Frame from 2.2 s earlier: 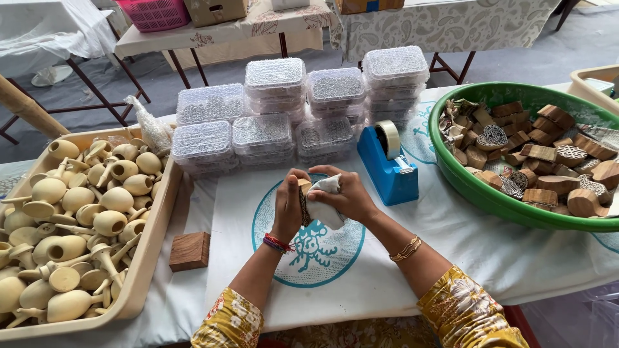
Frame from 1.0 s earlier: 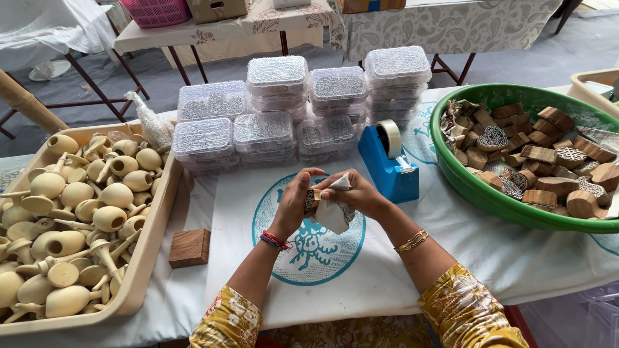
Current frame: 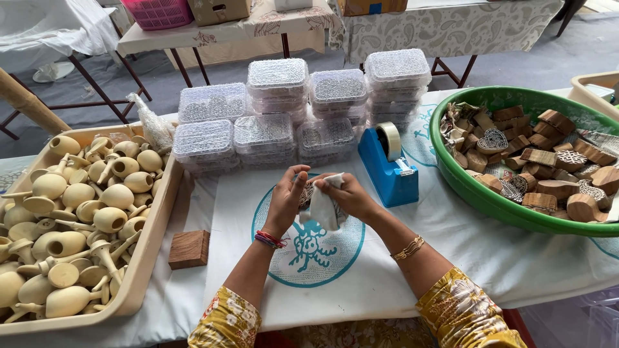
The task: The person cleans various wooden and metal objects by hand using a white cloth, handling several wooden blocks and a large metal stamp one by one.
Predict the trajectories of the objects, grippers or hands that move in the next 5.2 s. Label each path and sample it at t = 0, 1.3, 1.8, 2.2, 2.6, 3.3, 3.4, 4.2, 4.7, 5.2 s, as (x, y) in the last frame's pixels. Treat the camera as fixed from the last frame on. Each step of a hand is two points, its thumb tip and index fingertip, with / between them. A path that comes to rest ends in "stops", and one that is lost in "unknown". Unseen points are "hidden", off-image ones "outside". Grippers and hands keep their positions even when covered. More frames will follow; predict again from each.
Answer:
white cloth: (324, 205) (312, 212) (314, 215) (318, 214) (321, 212) (323, 211) (328, 208) (326, 206) (309, 231) (317, 191)
carved wooden printing block: (307, 195) (294, 194) (297, 195) (299, 196) (304, 194) (311, 197) (309, 204) (310, 205) (333, 192) (333, 192)
oblong carved wooden printing block: hidden hidden hidden hidden hidden hidden hidden hidden (279, 179) (308, 210)
left hand: (303, 175)/(307, 169) (275, 172)/(290, 167) (276, 173)/(294, 168) (275, 175)/(303, 170) (281, 178)/(308, 165) (290, 183)/(314, 165) (291, 183)/(315, 163) (300, 182)/(313, 161) (268, 163)/(266, 160) (284, 176)/(310, 179)
right hand: (319, 184)/(309, 187) (297, 218)/(295, 180) (299, 222)/(295, 184) (300, 218)/(297, 180) (305, 209)/(301, 182) (307, 212)/(304, 185) (314, 204)/(305, 184) (314, 191)/(309, 184) (319, 235)/(298, 227) (305, 190)/(314, 183)

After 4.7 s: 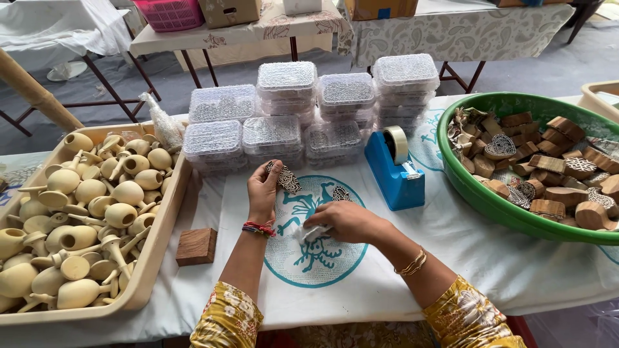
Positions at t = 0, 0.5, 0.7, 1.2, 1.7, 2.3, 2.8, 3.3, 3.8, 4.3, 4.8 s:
white cloth: (315, 231) (325, 191) (307, 204) (329, 195) (334, 196) (331, 201) (333, 197) (331, 198) (337, 185) (334, 188) (331, 198)
oblong carved wooden printing block: (286, 179) (314, 210) (292, 187) (319, 203) (320, 206) (312, 201) (320, 208) (320, 210) (303, 174) (318, 189) (310, 187)
left hand: (276, 163)/(273, 160) (291, 176)/(317, 179) (267, 169)/(297, 171) (305, 174)/(315, 170) (307, 177)/(320, 172) (300, 173)/(312, 167) (311, 179)/(324, 179) (309, 180)/(322, 181) (289, 169)/(287, 164) (308, 178)/(319, 162) (301, 178)/(307, 157)
right hand: (325, 236)/(304, 226) (313, 190)/(321, 183) (302, 215)/(315, 209) (320, 189)/(324, 184) (323, 182)/(330, 179) (316, 189)/(324, 186) (322, 181)/(331, 180) (319, 186)/(328, 186) (342, 163)/(336, 159) (333, 177)/(332, 169) (320, 192)/(324, 182)

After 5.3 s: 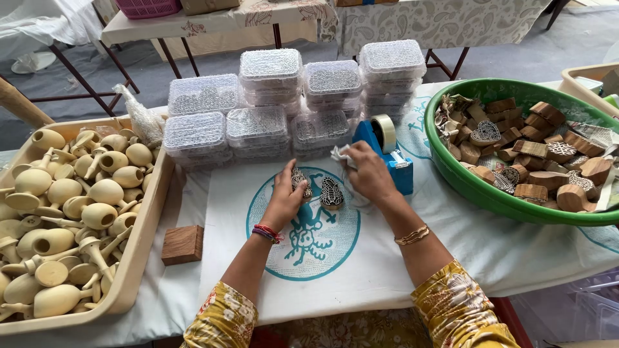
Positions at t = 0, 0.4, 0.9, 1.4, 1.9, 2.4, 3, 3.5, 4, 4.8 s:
white cloth: (346, 169) (350, 190) (329, 196) (323, 188) (304, 170) (302, 177) (298, 181) (299, 181) (307, 179) (313, 178)
oblong carved wooden printing block: (301, 183) (301, 188) (296, 195) (306, 184) (296, 182) (292, 182) (288, 182) (287, 180) (295, 182) (308, 193)
left hand: (303, 180)/(294, 161) (307, 190)/(293, 168) (299, 173)/(288, 158) (298, 168)/(316, 173) (284, 165)/(302, 166) (278, 163)/(295, 167) (273, 164)/(289, 165) (274, 164)/(291, 163) (281, 166)/(297, 164) (295, 173)/(311, 174)
right hand: (343, 165)/(342, 155) (359, 204)/(345, 181) (329, 216)/(321, 184) (312, 212)/(306, 160) (302, 190)/(297, 160) (308, 188)/(300, 172) (299, 197)/(288, 178) (297, 195)/(296, 177) (307, 187)/(302, 172) (311, 183)/(307, 171)

